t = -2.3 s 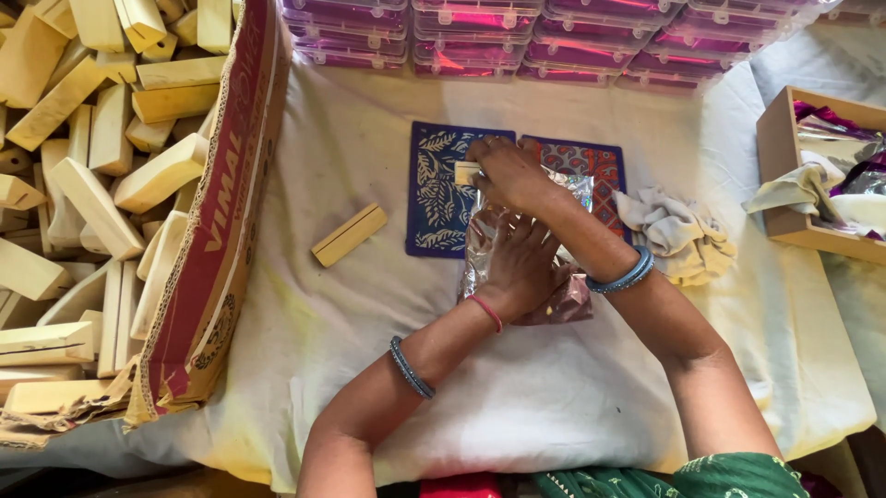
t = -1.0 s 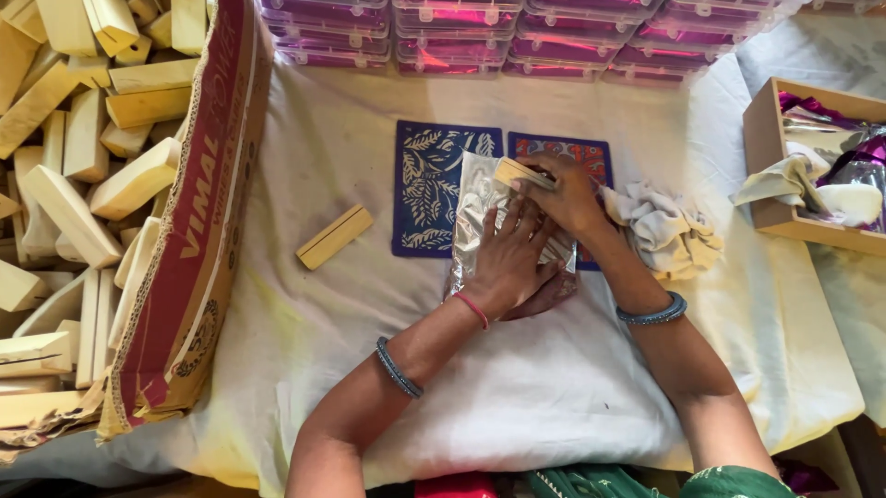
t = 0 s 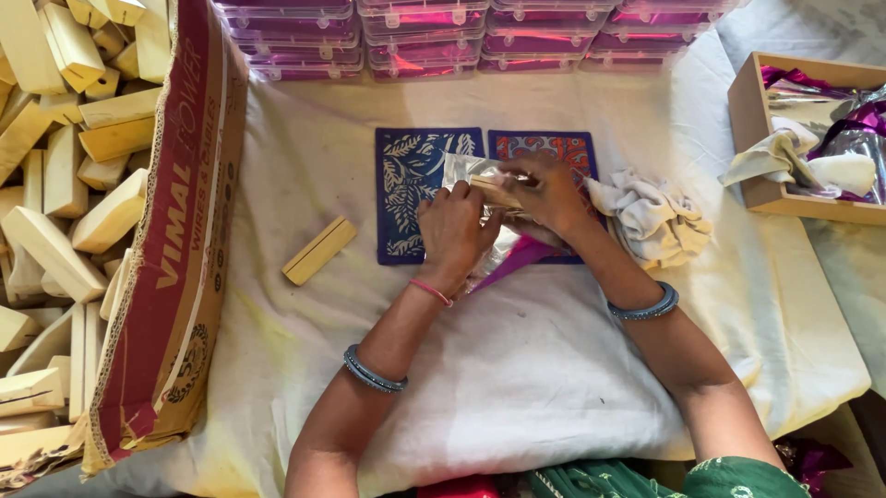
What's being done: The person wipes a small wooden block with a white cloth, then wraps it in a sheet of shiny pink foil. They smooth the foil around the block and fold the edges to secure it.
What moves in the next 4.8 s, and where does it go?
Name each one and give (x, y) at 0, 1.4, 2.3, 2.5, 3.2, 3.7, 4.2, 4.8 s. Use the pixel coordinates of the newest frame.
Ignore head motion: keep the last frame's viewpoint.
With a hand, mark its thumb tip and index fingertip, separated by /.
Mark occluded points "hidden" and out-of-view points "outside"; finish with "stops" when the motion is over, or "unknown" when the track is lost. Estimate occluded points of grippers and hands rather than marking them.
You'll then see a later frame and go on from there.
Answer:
shiny pink and silver foil sheet: (501, 224) (508, 223) (515, 261) (508, 243) (517, 247) (511, 243) (512, 225) (510, 242)
small wooden block: (497, 195) (508, 204) (506, 214) hidden hidden hidden hidden hidden
left hand: (501, 212)/(481, 206) (489, 213)/(480, 178) (497, 221)/(483, 152) (486, 217)/(485, 183) (472, 207)/(473, 202) (470, 210)/(475, 204) (469, 210)/(477, 207) (451, 213)/(441, 216)
right hand: (503, 184)/(503, 168) (516, 168)/(520, 156) (517, 208)/(532, 199) (524, 217)/(525, 203) (536, 207)/(541, 191) (547, 210)/(545, 203) (535, 197)/(539, 183) (532, 205)/(532, 181)

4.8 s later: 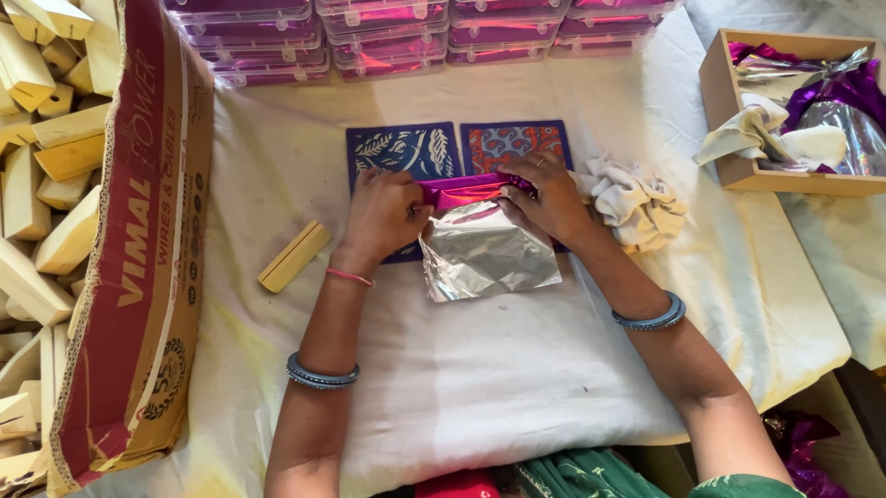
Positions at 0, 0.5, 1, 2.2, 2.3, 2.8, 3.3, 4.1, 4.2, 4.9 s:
shiny pink and silver foil sheet: (485, 232) (490, 222) (489, 232) (488, 210) (485, 214) (487, 212) (481, 222) stops
left hand: (424, 206)/(414, 210) (462, 202)/(461, 175) stops
right hand: (505, 194)/(503, 169) (505, 194)/(503, 171) (505, 199)/(506, 157) (532, 171)/(524, 152) (519, 175)/(515, 155) (512, 192)/(500, 165) (503, 196)/(500, 168) (496, 196)/(502, 175) stops

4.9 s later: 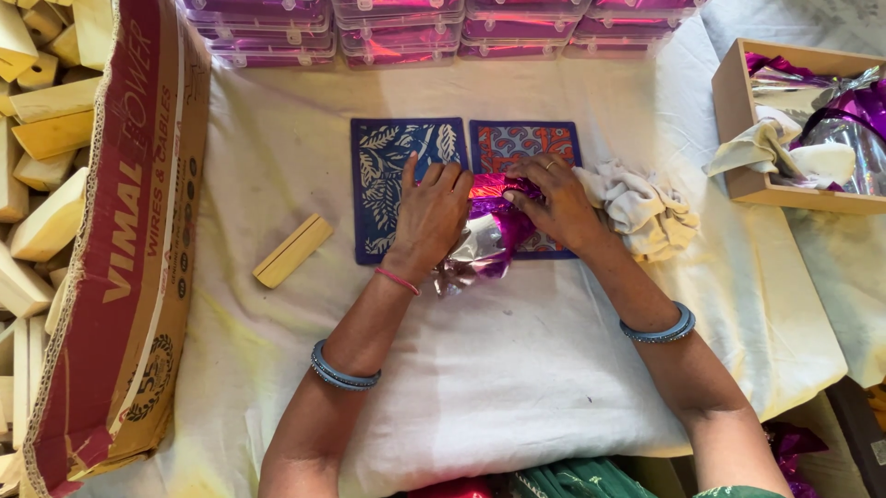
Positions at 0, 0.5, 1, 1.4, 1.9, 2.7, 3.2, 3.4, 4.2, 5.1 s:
shiny pink and silver foil sheet: (489, 223) (487, 224) (485, 224) (483, 227) (484, 226) (500, 223) (508, 225) (507, 223) (499, 228) (495, 221)
left hand: (466, 201)/(468, 179) (467, 205)/(468, 178) (464, 209)/(469, 180) (464, 200)/(461, 181) (468, 208)/(461, 190) (472, 208)/(469, 191) (471, 207)/(471, 192) (470, 208)/(473, 194) (476, 217)/(472, 193) (472, 209)/(473, 190)
right hand: (507, 197)/(512, 175) (507, 197)/(512, 174) (506, 201)/(508, 173) (507, 202)/(508, 175) (509, 206)/(511, 179) (529, 213)/(517, 165) (556, 191)/(538, 153) (540, 187)/(534, 150) (517, 207)/(511, 189) (518, 212)/(510, 182)

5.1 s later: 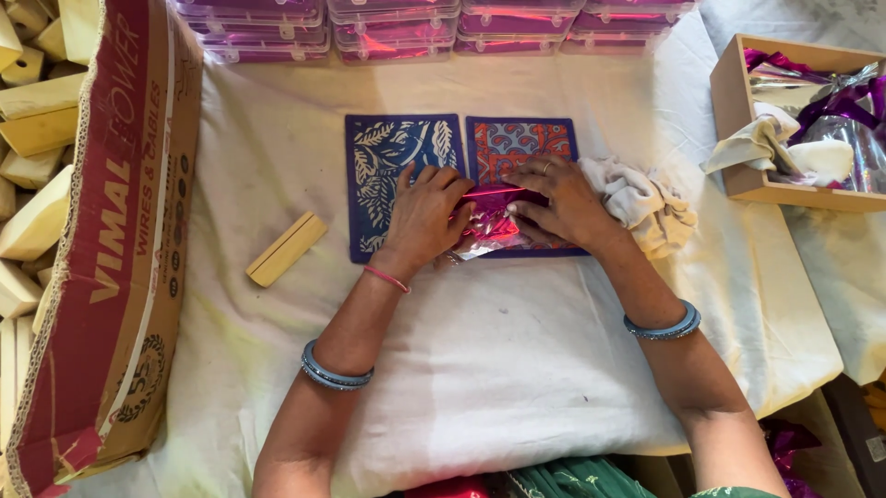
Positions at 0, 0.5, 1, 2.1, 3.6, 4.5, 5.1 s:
shiny pink and silver foil sheet: (493, 219) (495, 218) (496, 215) (490, 211) (484, 201) (491, 207) (491, 203)
left hand: (469, 207)/(471, 187) (468, 208)/(472, 189) (465, 208)/(471, 188) (463, 209)/(467, 183) (429, 196)/(442, 168) (466, 209)/(464, 191) (461, 208)/(466, 186)

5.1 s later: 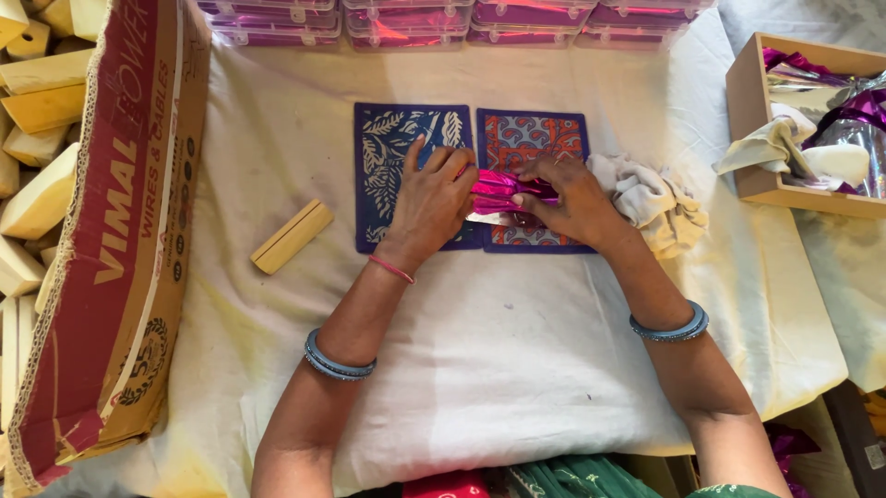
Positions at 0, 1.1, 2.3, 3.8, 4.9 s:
left hand: (470, 199)/(476, 177) (474, 215)/(472, 193) (465, 223)/(485, 180) (463, 202)/(486, 173) (467, 211)/(486, 192)
right hand: (518, 202)/(524, 179) (511, 218)/(520, 195) (515, 212)/(517, 193) (509, 204)/(515, 185) (503, 212)/(515, 190)

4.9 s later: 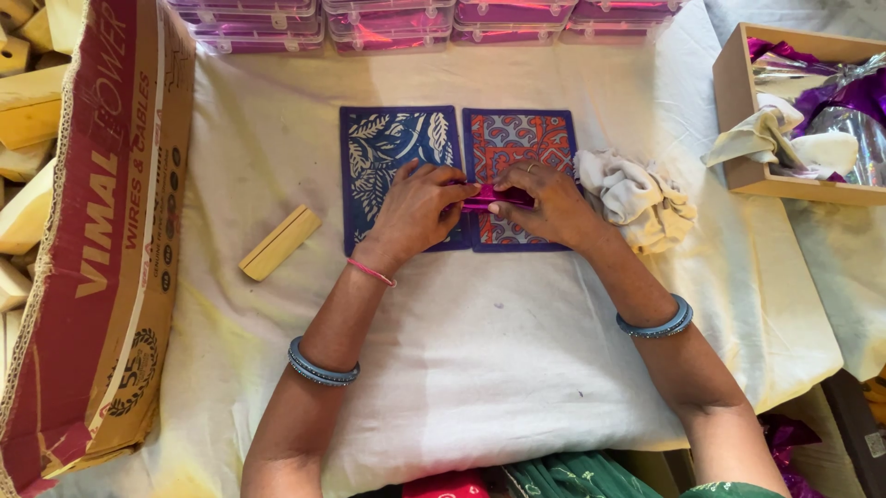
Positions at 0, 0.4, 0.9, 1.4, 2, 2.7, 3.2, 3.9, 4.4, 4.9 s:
shiny pink and silver foil sheet: (489, 199) (488, 200) (487, 200) (486, 199) (486, 192) (472, 184) (454, 115) (455, 85) (464, 83) (464, 83)
left hand: (456, 211)/(474, 192) (456, 209)/(474, 190) (456, 208)/(474, 187) (454, 206)/(474, 186) (453, 212)/(474, 170) (456, 200)/(446, 148) (439, 181)/(423, 122) (439, 181)/(432, 151) stops
right hand: (492, 212)/(502, 189) (493, 208)/(502, 189) (493, 205)/(501, 186) (491, 204)/(501, 185) (490, 209)/(495, 177) (495, 206)/(493, 172) (489, 137)/(487, 111) (489, 95)/(489, 63) (566, 175)/(561, 150) (605, 184)/(607, 167)

